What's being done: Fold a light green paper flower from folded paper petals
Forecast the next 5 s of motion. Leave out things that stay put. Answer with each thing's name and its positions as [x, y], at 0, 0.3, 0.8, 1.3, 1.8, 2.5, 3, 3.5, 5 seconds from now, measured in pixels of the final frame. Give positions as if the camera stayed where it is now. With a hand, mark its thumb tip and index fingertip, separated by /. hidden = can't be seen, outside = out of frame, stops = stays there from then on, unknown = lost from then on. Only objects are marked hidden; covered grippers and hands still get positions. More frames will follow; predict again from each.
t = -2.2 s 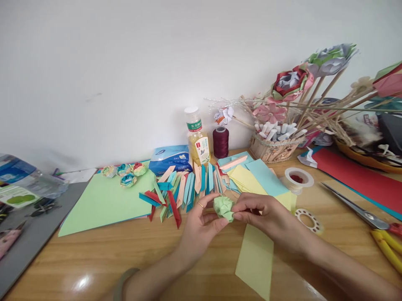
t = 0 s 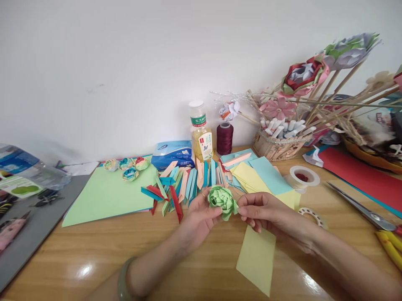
light green paper flower: [222, 202] [223, 203] [221, 203] [227, 202] [231, 215] [231, 214] [223, 210] [225, 216] [224, 215]
left hand: [224, 209]/[222, 190] [224, 208]/[223, 191] [223, 205]/[221, 190] [220, 200]/[222, 189] [229, 212]/[235, 199] [235, 229]/[235, 196] [232, 226]/[226, 189] [231, 226]/[235, 200] [225, 221]/[234, 201]
right hand: [236, 212]/[242, 217] [238, 211]/[244, 214] [237, 210]/[242, 210] [243, 210]/[237, 201] [245, 202]/[236, 197] [245, 203]/[241, 213] [240, 207]/[241, 222] [239, 206]/[241, 218] [238, 216]/[232, 221]

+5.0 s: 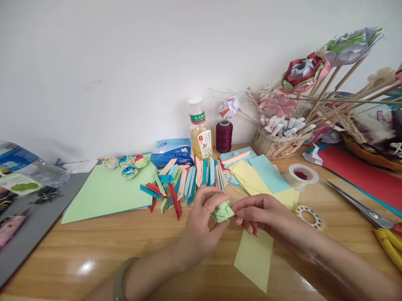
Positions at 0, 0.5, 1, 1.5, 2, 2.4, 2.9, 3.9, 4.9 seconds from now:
left hand: [223, 218]/[232, 198] [218, 216]/[232, 200] [218, 214]/[230, 198] [224, 220]/[232, 198] [230, 222]/[233, 190] stops
right hand: [236, 213]/[230, 217] [232, 214]/[230, 218] [229, 209]/[226, 213] [229, 212]/[231, 219] [234, 214]/[234, 213] [234, 220]/[239, 217] [231, 214]/[234, 219] [231, 222]/[234, 224] [237, 208]/[230, 209]

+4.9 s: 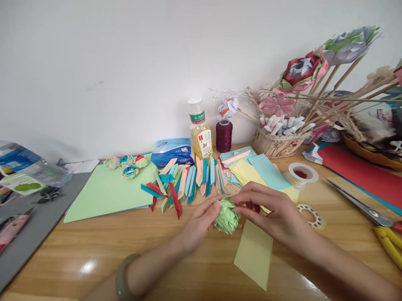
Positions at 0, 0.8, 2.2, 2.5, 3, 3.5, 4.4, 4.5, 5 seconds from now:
light green paper flower: [227, 216] [224, 213] [225, 217] [227, 218] [223, 205] [227, 206] [242, 231] [241, 225] [228, 200]
right hand: [236, 206]/[230, 207] [237, 205]/[231, 209] [234, 206]/[226, 206] [234, 196]/[240, 203] [232, 199]/[233, 205] [236, 192]/[240, 201] [236, 205]/[242, 213] [238, 200]/[240, 206] [240, 203]/[239, 211]

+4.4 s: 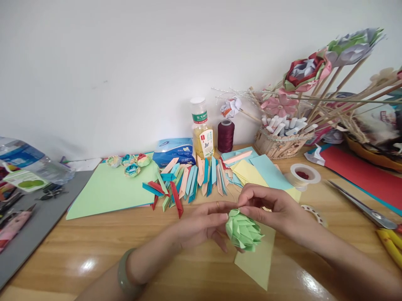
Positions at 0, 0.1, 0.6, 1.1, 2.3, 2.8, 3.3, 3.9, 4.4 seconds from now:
light green paper flower: [244, 230] [243, 225] [230, 199] [230, 201] stops
left hand: [228, 216]/[243, 209] [230, 218]/[241, 204] [231, 214]/[224, 183] [233, 216]/[227, 187] [232, 214]/[225, 187] [233, 216]/[228, 188] [232, 216]/[228, 190] stops
right hand: [237, 204]/[244, 212] [240, 199]/[242, 206] [242, 203]/[240, 210] [242, 205]/[241, 214] [239, 203]/[231, 208] [235, 206]/[234, 214] [233, 209]/[237, 218] [235, 207]/[238, 221] [234, 210]/[235, 218]

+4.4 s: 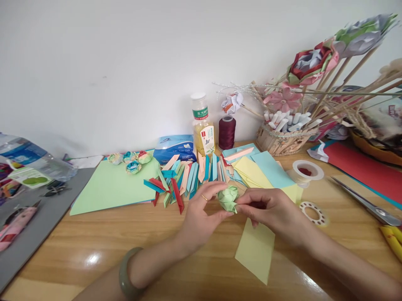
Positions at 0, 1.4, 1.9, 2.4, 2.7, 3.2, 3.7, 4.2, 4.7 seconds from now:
light green paper flower: [228, 199] [228, 200] [231, 199] [232, 215] [229, 216] [227, 218] [226, 215] [229, 216] [229, 213]
left hand: [233, 212]/[230, 188] [231, 210]/[230, 188] [230, 206]/[228, 183] [221, 194]/[242, 207] [221, 192]/[239, 211] [223, 191]/[239, 213] [220, 187]/[238, 211] [222, 191]/[242, 204] [220, 190]/[237, 200]
right hand: [235, 206]/[236, 214] [235, 206]/[240, 214] [243, 190]/[244, 203] [236, 203]/[235, 209] [232, 206]/[237, 212] [233, 202]/[237, 209] [243, 196]/[242, 199] [241, 205]/[237, 204] [249, 193]/[249, 201]

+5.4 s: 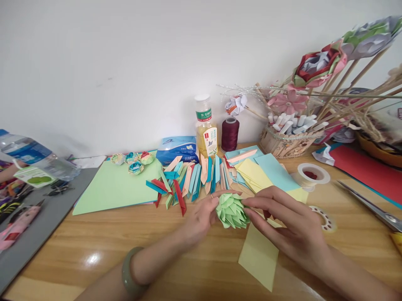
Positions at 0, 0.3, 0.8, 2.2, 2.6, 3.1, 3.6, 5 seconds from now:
light green paper flower: [232, 211] [237, 217] [242, 224] [231, 202] [232, 203] [229, 204] [231, 207] [231, 202]
left hand: [221, 195]/[239, 194] [224, 203]/[241, 197] [230, 210]/[242, 198] [236, 219]/[231, 186] [237, 219]/[234, 189] [233, 216]/[233, 194] [232, 217]/[236, 197] [227, 210]/[233, 186]
right hand: [252, 208]/[243, 207] [252, 208]/[250, 219] [255, 209]/[249, 216] [240, 206]/[240, 213] [240, 203]/[241, 212] [239, 208]/[238, 215] [240, 212]/[245, 223] [240, 207]/[239, 214]

